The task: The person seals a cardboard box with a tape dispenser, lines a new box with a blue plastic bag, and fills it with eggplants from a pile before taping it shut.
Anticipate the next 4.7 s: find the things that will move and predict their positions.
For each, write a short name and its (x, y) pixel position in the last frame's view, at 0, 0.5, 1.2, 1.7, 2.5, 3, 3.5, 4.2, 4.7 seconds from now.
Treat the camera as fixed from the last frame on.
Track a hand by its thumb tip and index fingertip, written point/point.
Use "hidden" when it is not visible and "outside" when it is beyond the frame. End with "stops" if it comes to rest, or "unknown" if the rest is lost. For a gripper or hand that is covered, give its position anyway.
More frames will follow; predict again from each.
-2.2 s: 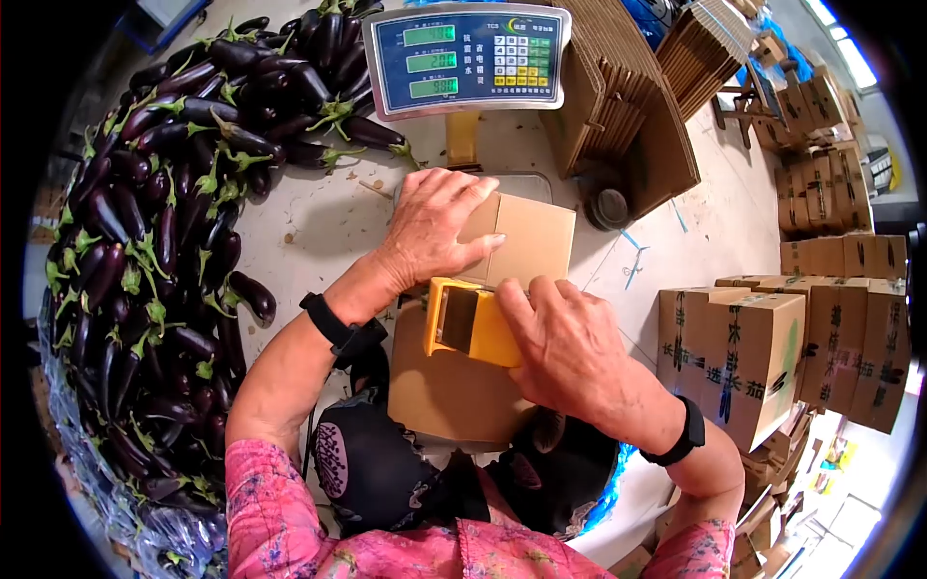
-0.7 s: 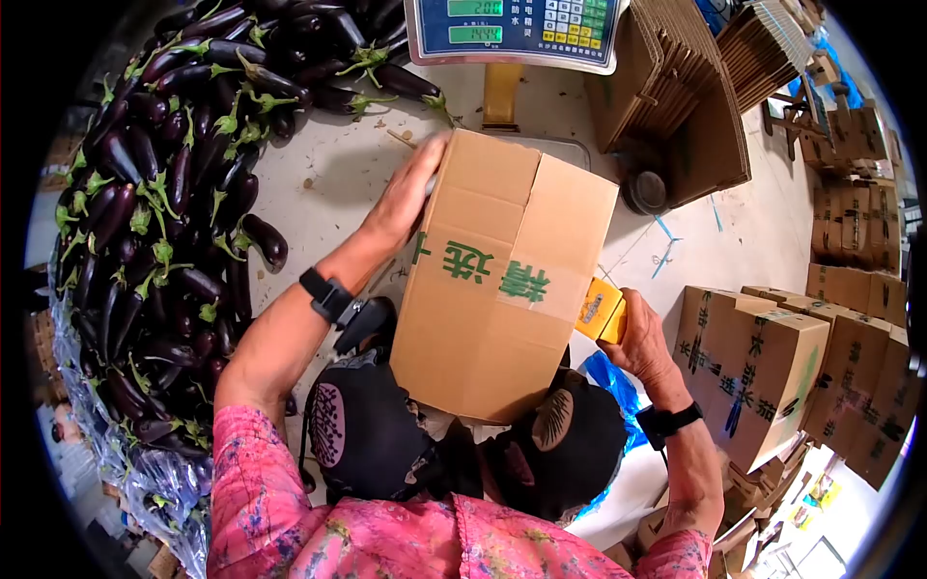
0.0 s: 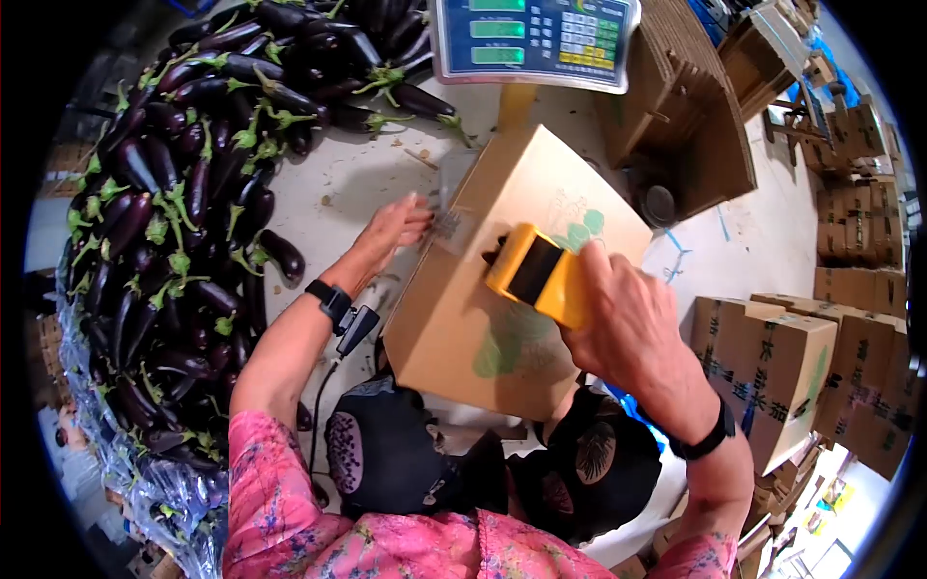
cardboard box with green print: (510, 275) (494, 262) (487, 264) (521, 276) (477, 252) (467, 246) (454, 247) (432, 241) (558, 301)
yellow tape dispenser: (542, 276) (482, 256) (584, 313) (587, 302) (451, 244) (595, 317) (614, 352) (562, 292) (724, 283)
left hand: (430, 201)/(438, 205) (435, 182)/(432, 172) (442, 194)/(462, 213) (463, 210)/(474, 215) (423, 177)/(418, 190) (421, 170)/(417, 181) (419, 170)/(419, 176) (361, 167)/(383, 185) (590, 337)/(627, 270)
right hand: (584, 312)/(596, 275) (517, 291)/(538, 243) (585, 331)/(596, 300) (616, 337)/(634, 304) (500, 275)/(515, 231) (594, 342)/(623, 316) (620, 378)/(641, 361) (571, 318)/(587, 296) (745, 275)/(718, 245)

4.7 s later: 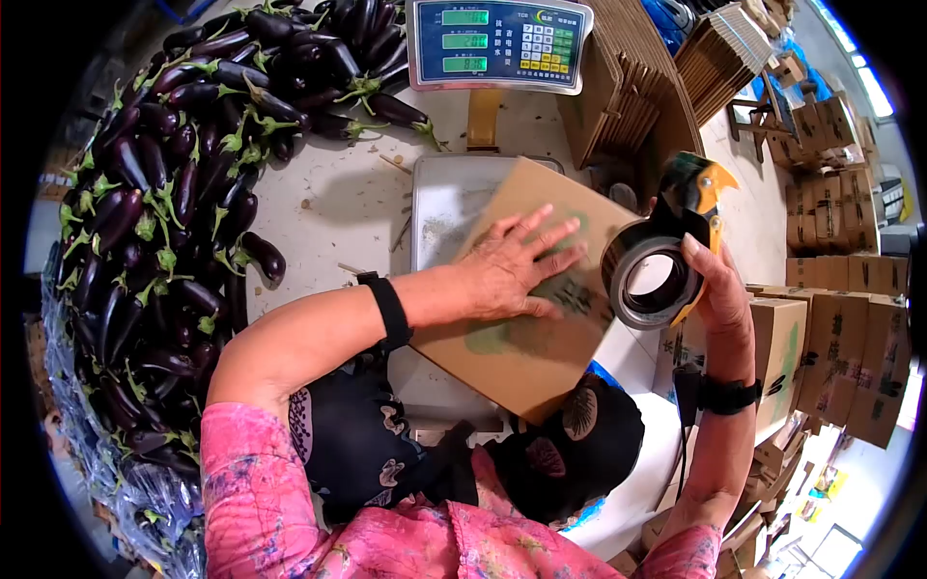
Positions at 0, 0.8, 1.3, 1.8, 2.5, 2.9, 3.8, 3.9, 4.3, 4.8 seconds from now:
cardboard box with green print: (524, 289) (467, 284) (495, 281) (505, 283) (505, 283) (505, 283) (505, 283) (505, 283) (505, 283) (495, 280)
yellow tape dispenser: (669, 246) (597, 211) (643, 296) (594, 253) (480, 233) (496, 261) (461, 241) (461, 242) (468, 248) (477, 249)
left hand: (551, 312)/(582, 247) (370, 227)/(383, 229) (431, 186)/(438, 176) (440, 179)/(448, 169) (414, 190)/(424, 205) (316, 181)/(320, 194) (360, 208)/(361, 214) (370, 210)/(371, 215) (417, 225)/(416, 227) (431, 210)/(432, 197)
right hand: (686, 234)/(662, 215) (620, 191)/(594, 190) (667, 281)/(644, 269) (560, 318)/(604, 224) (474, 281)/(508, 215) (498, 308)/(530, 254) (475, 276)/(493, 233) (473, 277)/(490, 232) (472, 280)/(489, 240) (479, 284)/(491, 233)

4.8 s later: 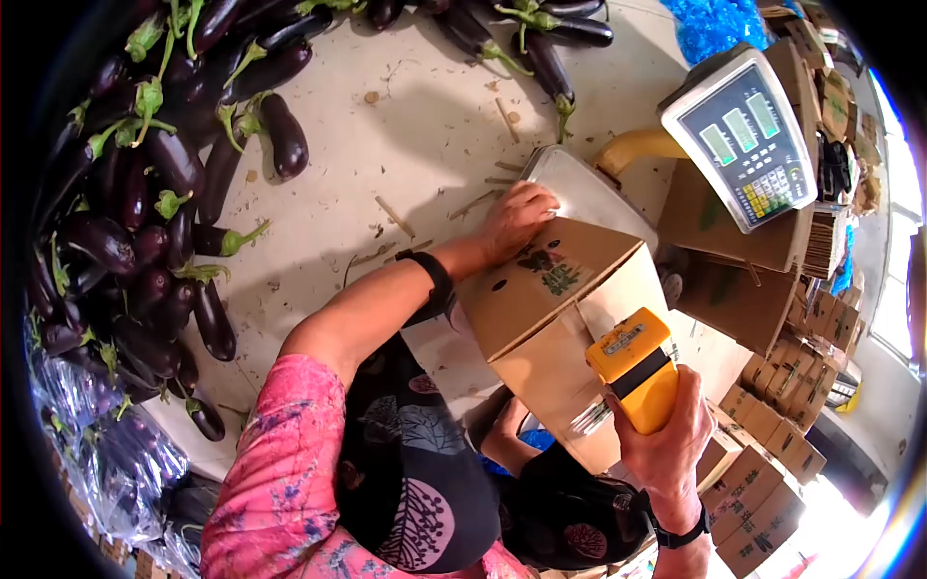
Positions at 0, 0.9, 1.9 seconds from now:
cardboard box with green print: (565, 333) (616, 387) (623, 397)
yellow tape dispenser: (637, 371) (665, 452) (624, 426)
left hand: (551, 228)/(557, 211) (638, 276)/(658, 236) (648, 387)/(692, 358)
right hand: (618, 403)/(664, 373) (658, 470)/(691, 459) (606, 432)/(633, 419)

